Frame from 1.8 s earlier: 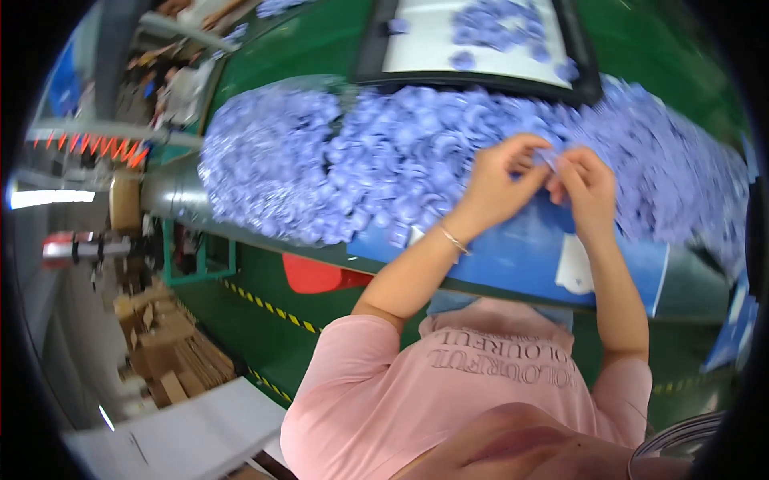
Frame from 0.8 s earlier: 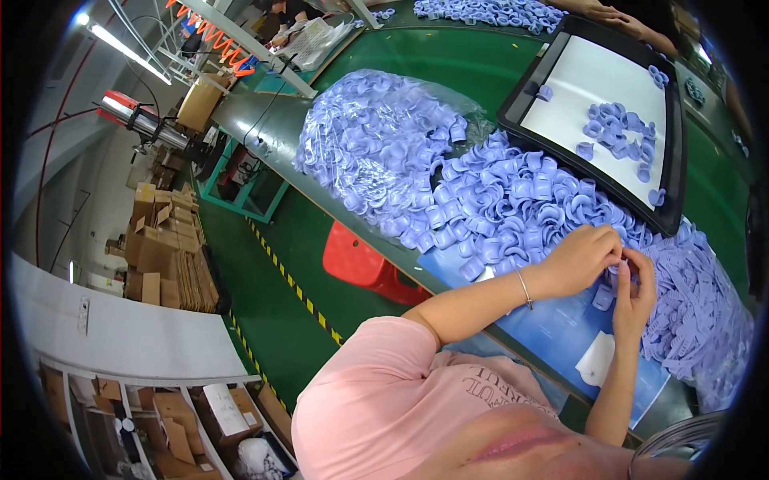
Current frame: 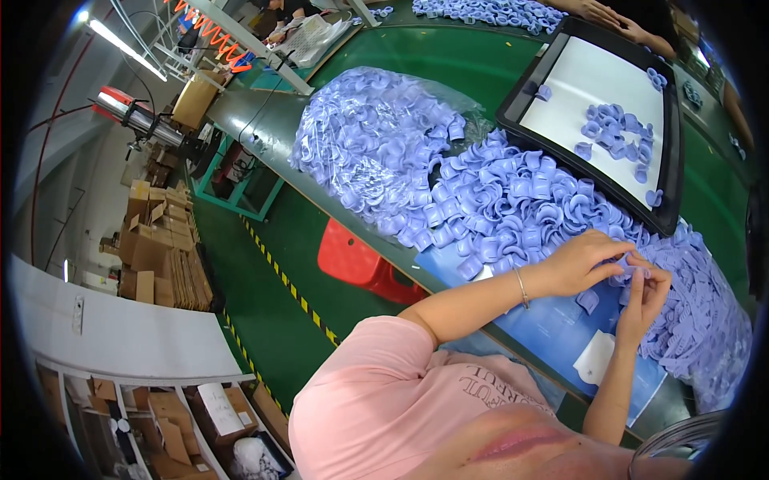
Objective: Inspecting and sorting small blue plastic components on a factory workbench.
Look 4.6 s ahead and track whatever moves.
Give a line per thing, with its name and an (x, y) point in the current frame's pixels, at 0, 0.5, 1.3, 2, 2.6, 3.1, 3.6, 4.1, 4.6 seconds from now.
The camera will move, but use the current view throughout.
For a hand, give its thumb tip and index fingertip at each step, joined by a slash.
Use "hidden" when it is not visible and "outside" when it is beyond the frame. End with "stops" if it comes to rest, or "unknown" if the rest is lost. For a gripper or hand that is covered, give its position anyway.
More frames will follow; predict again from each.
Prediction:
curved blue plastic shell: (621, 271) (616, 269) (618, 272) (618, 272) (618, 264) (617, 274) (613, 266) (614, 252) (613, 263)
slotted blue plastic strap: (630, 266) (628, 268) (629, 266) (631, 263) (626, 264) (634, 265) (627, 255) (619, 251) (619, 256)
left hand: (617, 276)/(630, 249) (615, 283)/(628, 265) (612, 277)/(623, 259) (615, 278)/(624, 263) (615, 279)/(623, 259) (611, 283)/(621, 263) (607, 274)/(616, 254) (607, 265)/(617, 243) (610, 268)/(616, 250)
right hand: (630, 273)/(634, 273) (633, 270)/(636, 271) (632, 267)/(636, 267) (633, 265)/(636, 265) (629, 272)/(635, 266) (628, 265)/(635, 261) (627, 268)/(643, 256) (616, 271)/(622, 261) (625, 267)/(632, 258)

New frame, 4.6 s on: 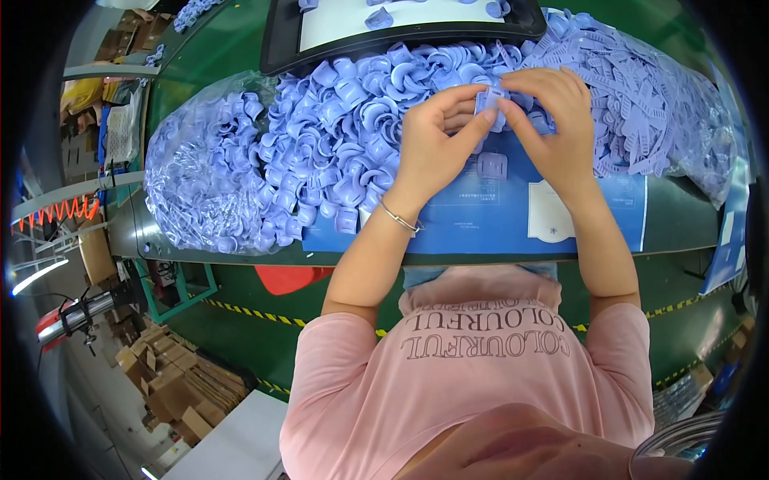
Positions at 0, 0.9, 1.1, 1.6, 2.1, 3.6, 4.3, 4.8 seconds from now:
curved blue plastic shell: (490, 108) (488, 109) (474, 93) (471, 89) (465, 96) (478, 93) (479, 100) (484, 104)
slotted blue plastic strap: (494, 96) (482, 131) (478, 117) (480, 110) (490, 111) (516, 110) (494, 110) (494, 107)
left hand: (492, 115)/(487, 92) (483, 106)/(492, 91) (461, 90)/(483, 83) (452, 86)/(470, 64) (497, 124)/(474, 71) (482, 106)/(473, 98) (482, 111)/(479, 95) (485, 116)/(484, 98)
right hand: (509, 103)/(510, 89) (510, 101)/(509, 91) (508, 101)/(509, 89) (489, 125)/(493, 109) (496, 121)/(496, 111) (513, 101)/(491, 111) (504, 100)/(496, 109) (502, 102)/(494, 109)

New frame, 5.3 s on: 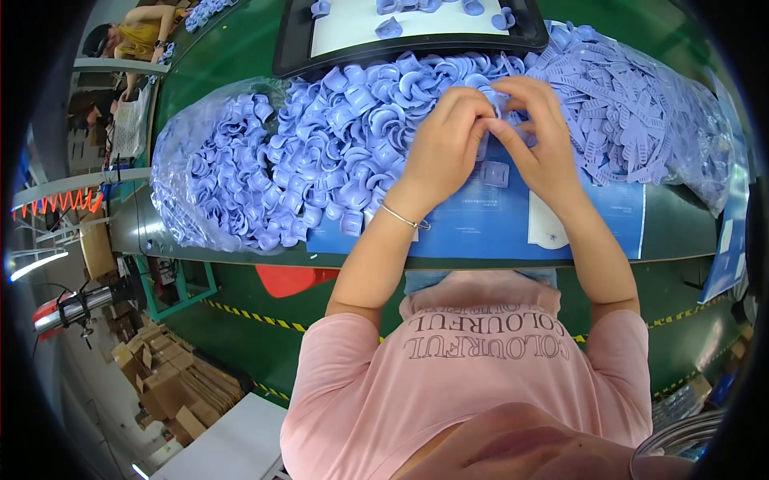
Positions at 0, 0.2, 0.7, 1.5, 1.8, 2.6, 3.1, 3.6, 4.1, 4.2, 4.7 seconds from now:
curved blue plastic shell: (485, 119) (484, 122) (493, 121) (496, 113) (488, 102) (488, 108) (488, 114) (500, 126) (499, 123) (504, 126) (494, 121)
slotted blue plastic strap: (494, 117) (492, 118) (514, 110) (504, 104) (495, 97) (494, 102) (497, 100) (519, 100) (513, 101) (511, 105) (501, 127)
left hand: (488, 119)/(485, 112) (481, 114)/(476, 107) (505, 135)/(497, 100) (494, 125)/(495, 99) (486, 120)/(485, 92) (487, 119)/(489, 94) (491, 120)/(489, 94) (502, 135)/(500, 108) (492, 123)/(503, 105) (498, 127)/(508, 112) (478, 112)/(473, 97)
right hand: (497, 119)/(498, 103) (492, 130)/(491, 105) (511, 117)/(516, 114) (508, 114)/(510, 96) (502, 123)/(499, 110) (504, 117)/(504, 101) (508, 118)/(504, 104) (532, 99)/(530, 95) (517, 98)/(516, 99) (517, 101)/(516, 101) (504, 126)/(507, 125)

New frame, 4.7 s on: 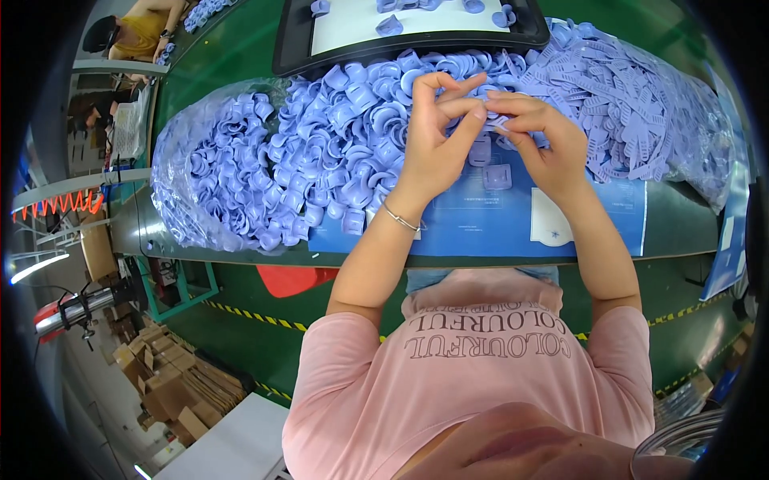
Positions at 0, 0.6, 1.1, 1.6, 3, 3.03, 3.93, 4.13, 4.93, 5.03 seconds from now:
curved blue plastic shell: (494, 119) (497, 113) (487, 111) (492, 114) (498, 109) (497, 107) (490, 100) (510, 98) hidden hidden
slotted blue plastic strap: (501, 125) (505, 117) hidden hidden (504, 118) (503, 114) (492, 103) (512, 97) hidden hidden
left hand: (478, 110)/(473, 95) (494, 131)/(477, 90) (490, 127)/(480, 97) (496, 131)/(493, 99) (502, 133)/(504, 90) (497, 129)/(497, 85) (455, 103)/(458, 55) (476, 107)/(468, 64) (486, 143)/(476, 130) (488, 135)/(476, 123)
right hand: (504, 124)/(508, 123) (513, 110)/(516, 105) (504, 117)/(504, 110) (511, 111)/(509, 103) (514, 110)/(515, 100) (513, 110)/(514, 99) (497, 123)/(489, 80) (511, 117)/(513, 79) (558, 88)/(563, 77) (560, 102)/(566, 93)

